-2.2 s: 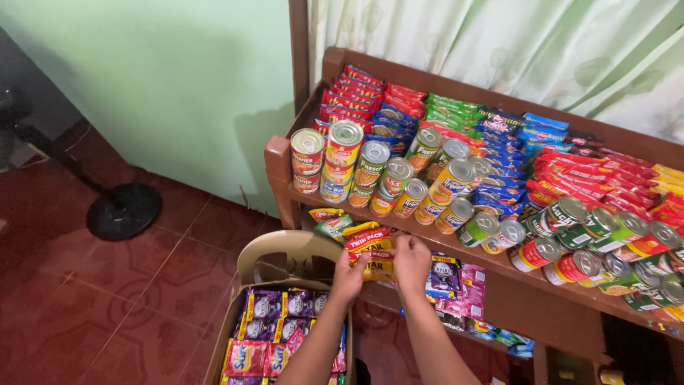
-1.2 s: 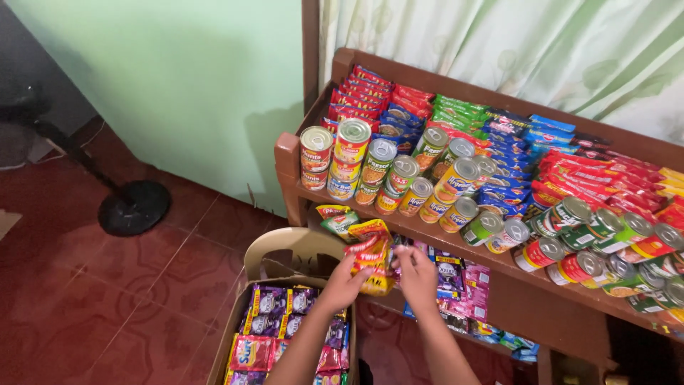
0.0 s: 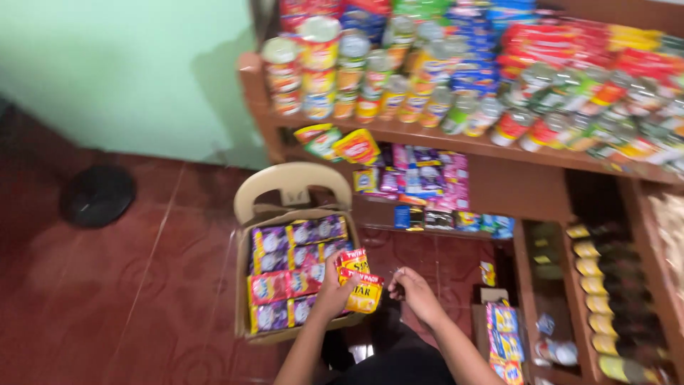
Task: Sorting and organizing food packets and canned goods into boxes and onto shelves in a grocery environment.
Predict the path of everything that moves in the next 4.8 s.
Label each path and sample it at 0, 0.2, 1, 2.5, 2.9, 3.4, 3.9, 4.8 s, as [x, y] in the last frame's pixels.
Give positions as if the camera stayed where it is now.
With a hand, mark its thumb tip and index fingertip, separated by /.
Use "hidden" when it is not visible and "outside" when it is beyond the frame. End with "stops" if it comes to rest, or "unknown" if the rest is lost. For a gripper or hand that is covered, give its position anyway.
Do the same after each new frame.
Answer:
yellow and red Star twin pack sachets: [359, 282] [391, 281] [537, 267] [557, 195] [555, 194] [557, 192] [555, 193] [562, 190]
left hand: [357, 275]/[343, 250] [391, 274]/[380, 242] [542, 254]/[539, 235] [567, 187]/[582, 164] [565, 187]/[579, 164] [566, 187]/[579, 165] [562, 188]/[573, 167] [570, 184]/[580, 159]
right hand: [399, 274]/[395, 282] [425, 270]/[418, 278] [611, 230]/[600, 233] [594, 164]/[593, 167] [591, 164]/[592, 166] [591, 163]/[591, 164] [590, 162]/[593, 162] [589, 166]/[588, 171]

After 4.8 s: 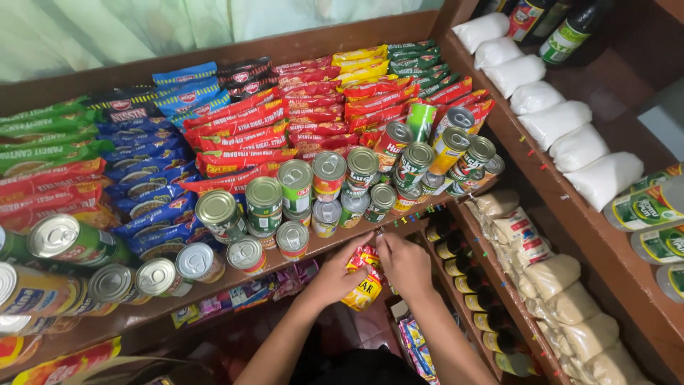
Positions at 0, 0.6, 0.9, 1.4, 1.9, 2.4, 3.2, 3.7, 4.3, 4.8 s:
left hand: [369, 269]/[370, 231] [366, 269]/[371, 234] [366, 268]/[371, 234] [366, 269]/[371, 234] [366, 269]/[371, 234] [365, 271]/[368, 235] [364, 275]/[367, 238] [359, 272]/[365, 238] [358, 271]/[363, 238] [355, 271]/[360, 243]

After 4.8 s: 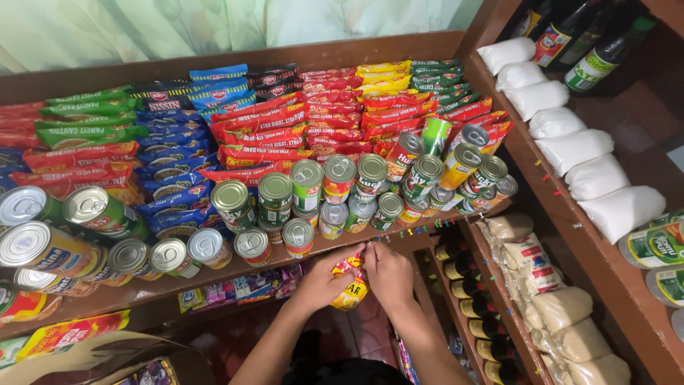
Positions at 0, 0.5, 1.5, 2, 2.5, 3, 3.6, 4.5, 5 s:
yellow and red Star twin pack sachets: [348, 281] [348, 284] [383, 319] outside outside outside outside outside outside
left hand: [353, 276]/[361, 250] [353, 276]/[361, 250] [383, 309]/[380, 289] outside outside outside outside outside outside
right hand: [369, 246]/[370, 250] [368, 246]/[368, 257] [395, 307]/[406, 290] outside outside outside outside outside outside

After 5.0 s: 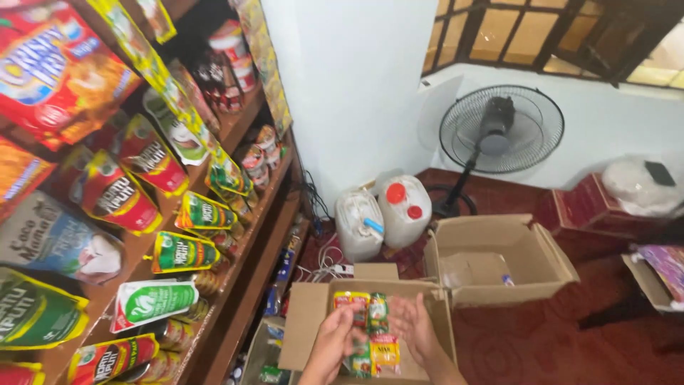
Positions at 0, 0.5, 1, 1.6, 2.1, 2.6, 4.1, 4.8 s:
left hand: [347, 308]/[362, 304] outside outside outside outside outside outside outside
right hand: [423, 296]/[398, 301] [382, 330]/[370, 323] outside outside outside unknown

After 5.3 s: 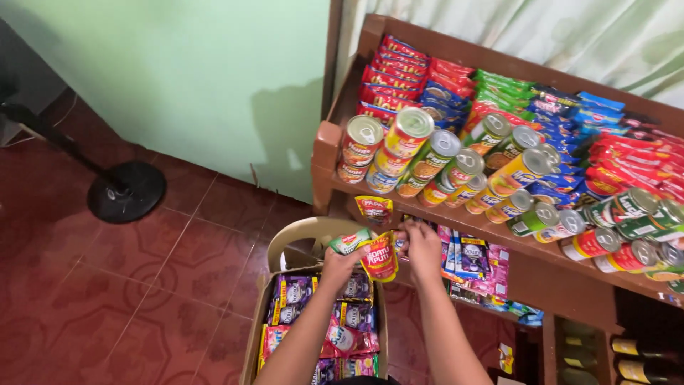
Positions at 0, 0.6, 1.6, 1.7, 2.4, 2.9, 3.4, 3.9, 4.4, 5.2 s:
red and yellow Datu Puti pouch: [379, 258] [327, 303] [339, 333] [336, 333] [326, 343] [321, 337] [336, 318] [330, 316] [346, 309] [355, 301]
green Del Monte sauce pouch: [351, 243] [293, 291] [311, 314] [308, 315] [305, 323] [301, 315] [314, 298] [306, 297] [323, 286] [335, 278]
left hand: [367, 249]/[364, 241] [313, 298]/[309, 291] [324, 322]/[321, 310] [321, 323]/[318, 310] [313, 338]/[309, 330] [307, 329]/[302, 322] [323, 313]/[321, 304] [320, 310]/[317, 301] [334, 300]/[333, 292] [346, 293]/[343, 285]
right hand: [408, 223]/[401, 226] [406, 296]/[406, 296] [399, 333]/[396, 332] [394, 338]/[392, 336] [334, 339]/[334, 332] [350, 326]/[353, 324] [398, 255]/[401, 256] [416, 215]/[421, 215] [430, 217]/[434, 219] [429, 216]/[432, 219]

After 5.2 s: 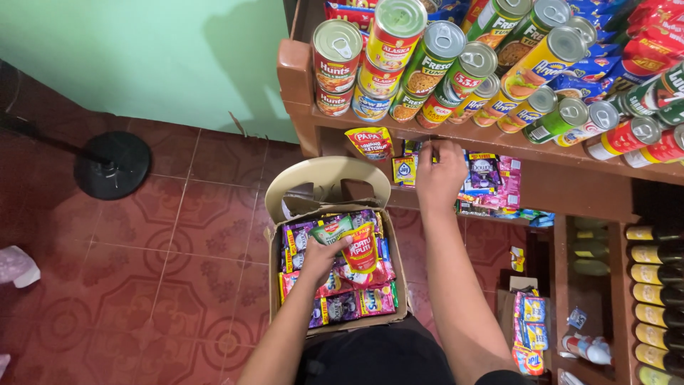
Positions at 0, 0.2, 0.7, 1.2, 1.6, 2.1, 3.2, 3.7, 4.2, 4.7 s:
red and yellow Datu Puti pouch: [359, 248] [359, 250] [359, 247] [357, 247] [357, 252] [349, 263] [355, 278] [352, 284] [351, 284] [347, 288]
green Del Monte sauce pouch: [332, 230] [332, 231] [332, 228] [329, 230] [327, 236] [319, 252] [326, 268] [323, 274] [322, 273] [318, 277]
left hand: [350, 239]/[346, 230] [349, 241]/[346, 232] [350, 239]/[347, 230] [346, 238]/[343, 229] [345, 245]/[340, 234] [337, 255]/[332, 248] [344, 272]/[337, 263] [342, 277]/[336, 268] [340, 275]/[333, 268] [335, 282]/[327, 272]
right hand: [429, 143]/[432, 147] [428, 144]/[432, 147] [428, 139]/[432, 145] [428, 139]/[432, 145] [422, 140]/[437, 146] [397, 255]/[394, 254] [365, 282]/[381, 253] [360, 270]/[375, 256] [366, 265]/[387, 244] [366, 260]/[387, 243]

